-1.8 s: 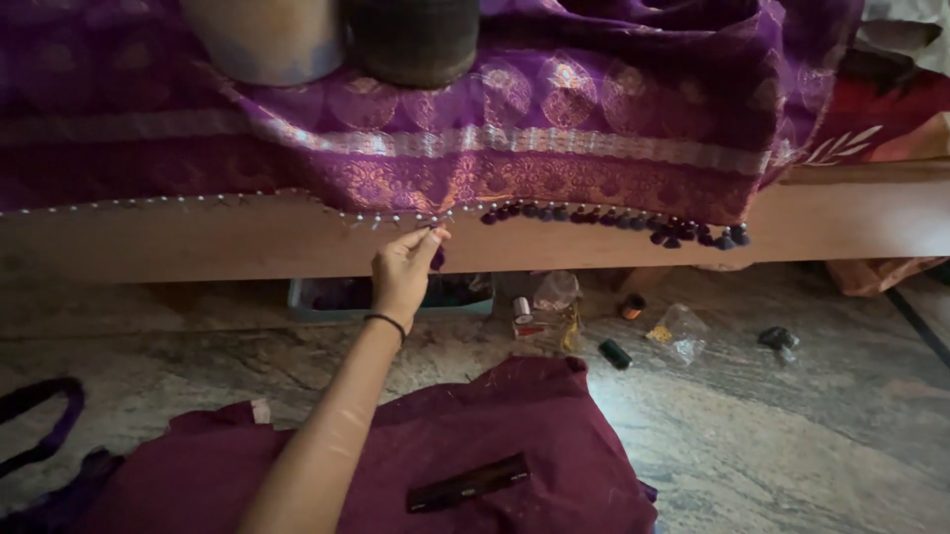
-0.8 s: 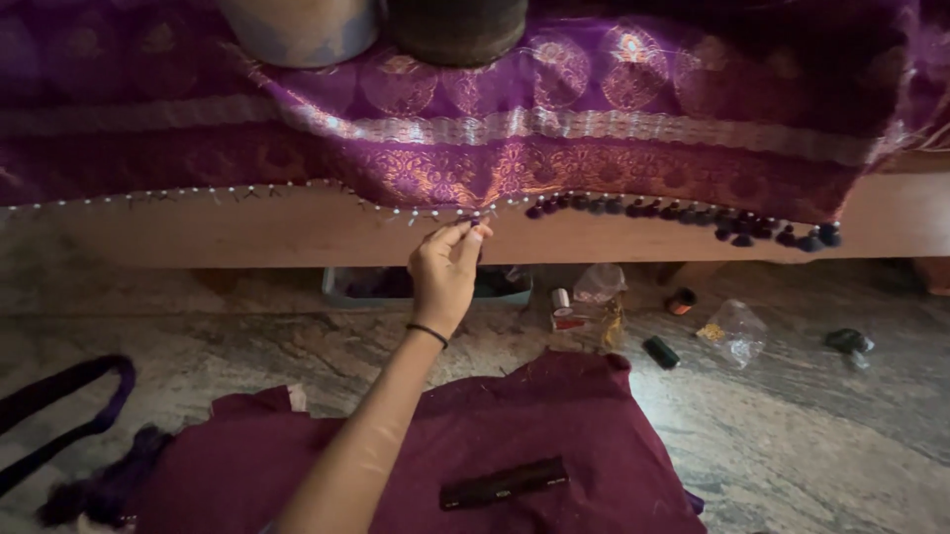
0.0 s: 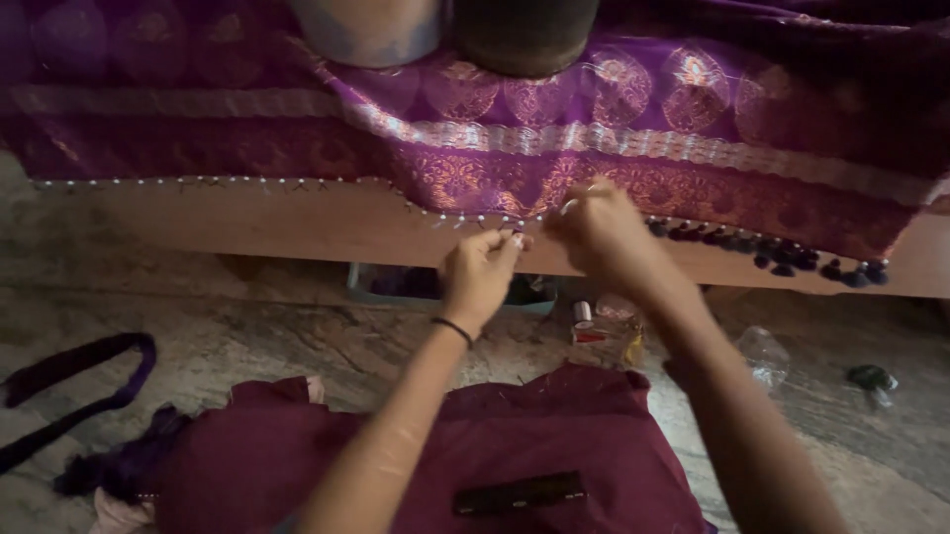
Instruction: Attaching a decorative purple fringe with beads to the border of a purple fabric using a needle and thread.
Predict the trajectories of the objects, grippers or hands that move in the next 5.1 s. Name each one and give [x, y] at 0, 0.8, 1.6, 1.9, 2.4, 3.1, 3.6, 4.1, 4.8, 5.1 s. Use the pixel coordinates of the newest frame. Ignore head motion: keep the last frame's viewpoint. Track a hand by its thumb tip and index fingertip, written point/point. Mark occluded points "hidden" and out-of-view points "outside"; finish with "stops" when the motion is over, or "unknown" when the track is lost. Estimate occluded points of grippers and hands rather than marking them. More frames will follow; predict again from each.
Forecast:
short purple thread tuft with needle: [515, 249] [529, 267] [509, 263] [523, 272] [512, 266] [521, 268] stops
left hand: [514, 241]/[524, 245] [524, 254]/[536, 255] [510, 257]/[511, 252] [517, 257]/[525, 257] [513, 257]/[516, 258] [517, 257]/[522, 257] [512, 256]/[512, 263] [525, 256]/[518, 250] [519, 247]/[513, 254] [516, 257]/[502, 250]
right hand: [547, 221]/[541, 227] [544, 252]/[530, 245] [513, 233]/[506, 224] [534, 261]/[526, 249] [515, 241]/[495, 224] [528, 262]/[522, 246] [544, 267]/[538, 260] [535, 258]/[526, 247] [531, 242]/[523, 241] [526, 239]/[521, 240]

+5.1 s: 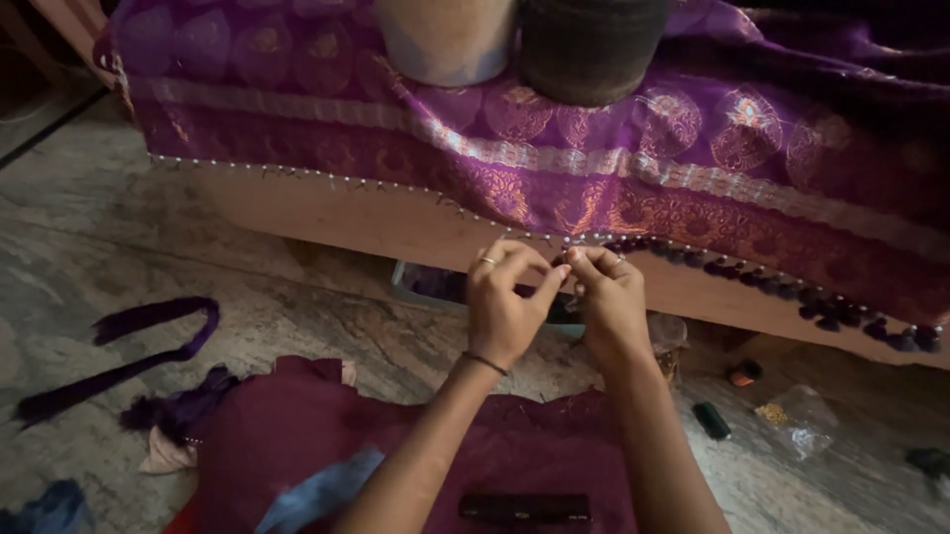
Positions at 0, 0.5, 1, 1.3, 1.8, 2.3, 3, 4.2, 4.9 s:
short purple thread tuft with needle: [566, 273] [562, 273] [574, 270] [558, 277] [566, 271] [569, 265] [567, 263] [555, 240] [549, 233]
left hand: [562, 268]/[549, 260] [560, 248]/[559, 246] [570, 251]/[563, 251] [561, 249]/[562, 251] [564, 243]/[563, 248] [564, 241]/[559, 243] [559, 239]/[555, 243] [528, 234]/[530, 213] [536, 220]/[526, 228]
right hand: [573, 253]/[568, 254] [576, 265]/[577, 258] [579, 261]/[577, 248] [580, 265]/[580, 264] [584, 266]/[583, 263] [581, 245]/[586, 235] [589, 250]/[586, 249] [549, 359]/[554, 346] outside

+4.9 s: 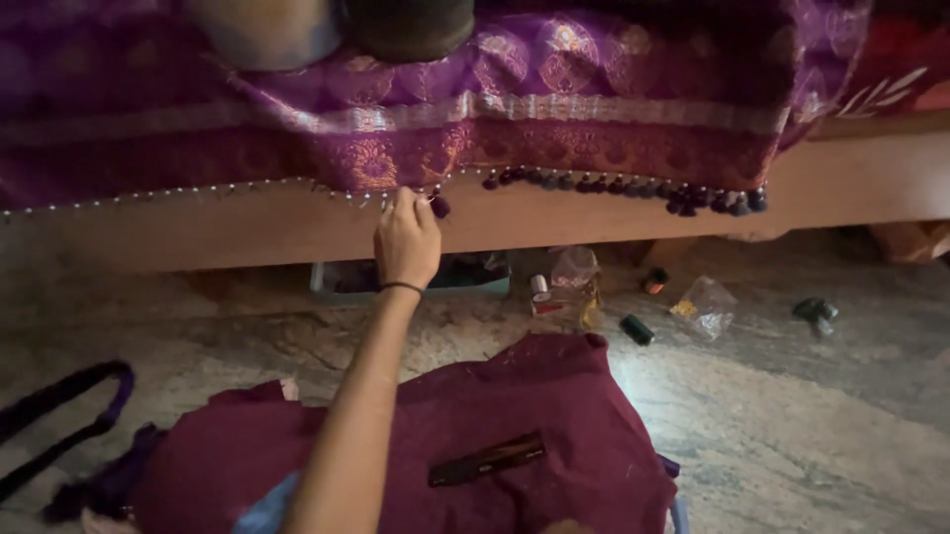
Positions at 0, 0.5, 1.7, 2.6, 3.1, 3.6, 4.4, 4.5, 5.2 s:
black-handled scissors: hidden [535, 297] [541, 291] [571, 249] [524, 230] [521, 231] [531, 473] hidden hidden
short purple thread tuft with needle: [439, 206] [432, 209] [438, 210] [440, 235] [435, 236] [437, 239] [398, 283] [400, 289] [443, 325]
left hand: [424, 196]/[419, 207] [411, 205]/[432, 215] [435, 193]/[437, 188] [439, 220]/[456, 224] [436, 224]/[453, 228] [440, 224]/[458, 229] [391, 266]/[404, 267] [390, 271]/[404, 272] [412, 296]/[424, 295]
right hand: [565, 522]/[560, 515] [565, 349]/[573, 362] [559, 325]/[577, 340] [605, 317]/[634, 280] [558, 282]/[576, 239] [557, 276]/[593, 255] [554, 453]/[540, 428] [520, 434]/[513, 408] [481, 354]/[481, 363]

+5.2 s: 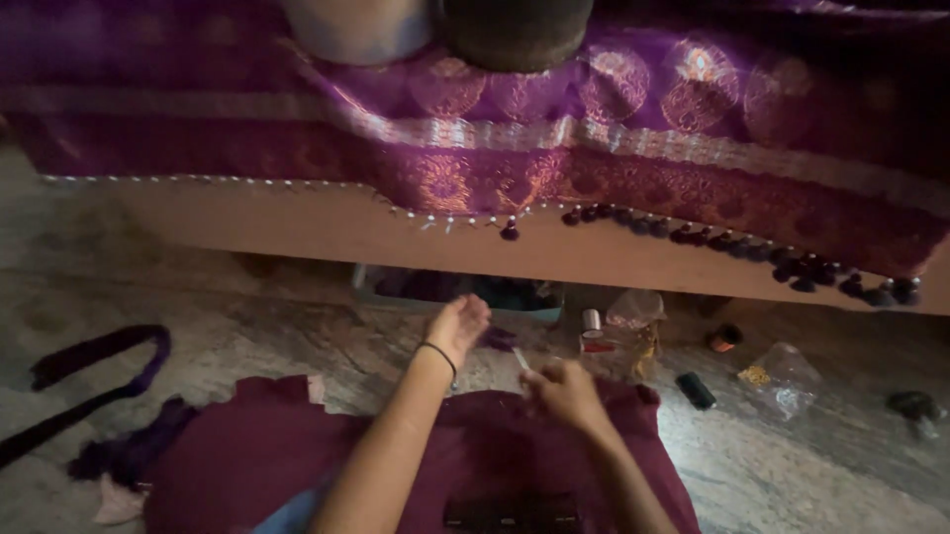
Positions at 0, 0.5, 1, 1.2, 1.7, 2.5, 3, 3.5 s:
short purple thread tuft with needle: [502, 341] [579, 443] [589, 476] [594, 493] stops
left hand: [461, 300]/[473, 301] [455, 270]/[434, 269] [468, 251]/[477, 253] [497, 238]/[503, 231] [511, 234]/[515, 237] [487, 205]/[520, 212] [514, 226]/[515, 231] [514, 218]/[512, 209]
right hand: [531, 375]/[528, 384] [616, 482]/[615, 494] unknown

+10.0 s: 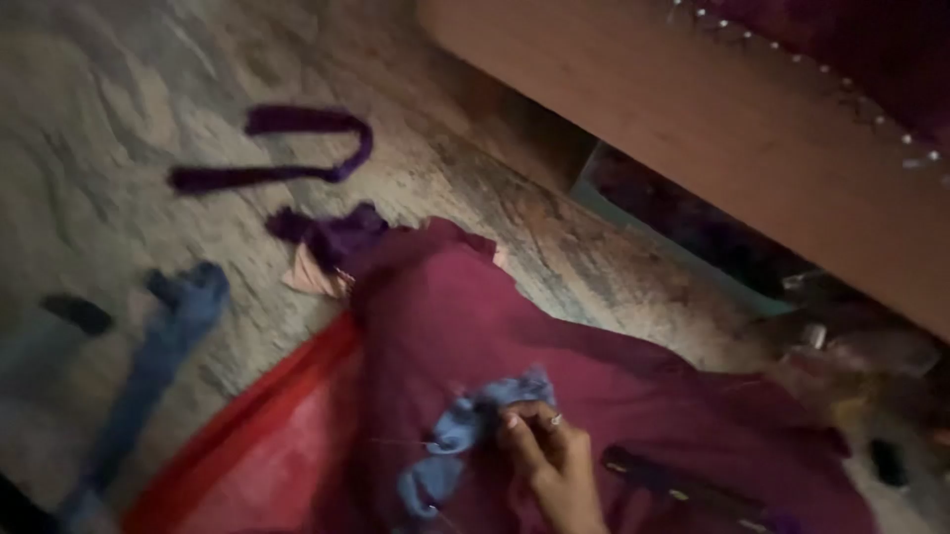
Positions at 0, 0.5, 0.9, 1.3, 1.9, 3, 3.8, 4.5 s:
short purple thread tuft with needle: [782, 522] hidden hidden hidden hidden outside outside outside
long purple thread skein: [361, 139] [361, 139] [351, 127] [324, 133] [750, 373] [827, 529] [843, 519] [877, 517]
dark comb: [683, 490] [683, 490] [683, 490] [683, 490] [683, 490] [683, 490] [741, 493] outside
right hand: [514, 424]/[505, 423] [534, 421]/[526, 417] [544, 400]/[541, 399] [545, 359]/[535, 357] [833, 351]/[846, 310] outside outside/[778, 531] outside

